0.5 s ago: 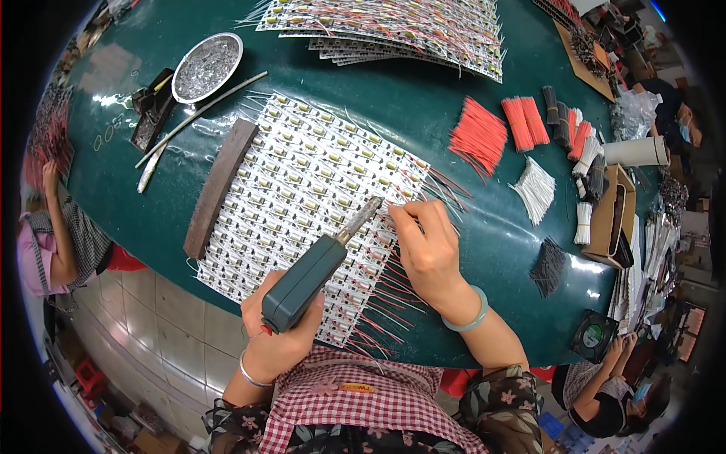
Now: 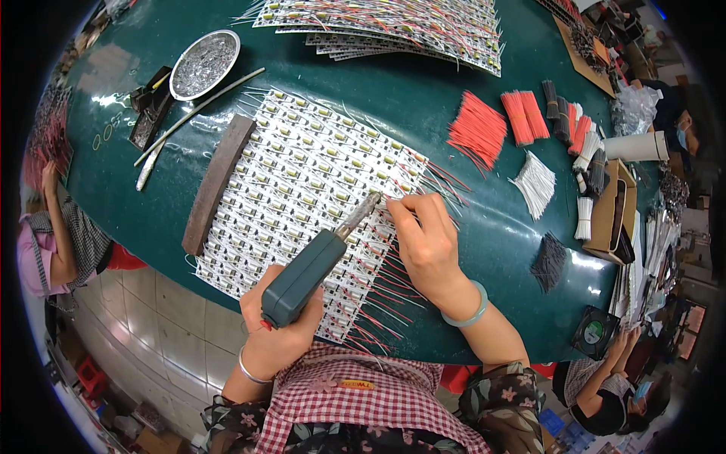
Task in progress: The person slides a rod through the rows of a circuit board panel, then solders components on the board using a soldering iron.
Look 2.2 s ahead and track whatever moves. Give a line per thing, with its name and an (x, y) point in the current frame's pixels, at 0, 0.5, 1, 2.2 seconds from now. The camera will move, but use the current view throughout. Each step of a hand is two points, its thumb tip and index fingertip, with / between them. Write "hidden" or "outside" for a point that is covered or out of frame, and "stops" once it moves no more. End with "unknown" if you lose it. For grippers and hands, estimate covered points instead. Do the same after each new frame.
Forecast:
dark green soldering iron gun: (311, 268) (309, 267) (308, 267) (308, 283)
left hand: (316, 291)/(308, 283) (317, 291)/(310, 278) (317, 290)/(309, 278) (316, 307)/(308, 294)
right hand: (401, 225)/(396, 202) (402, 224)/(395, 203) (403, 224)/(394, 201) (398, 237)/(388, 215)

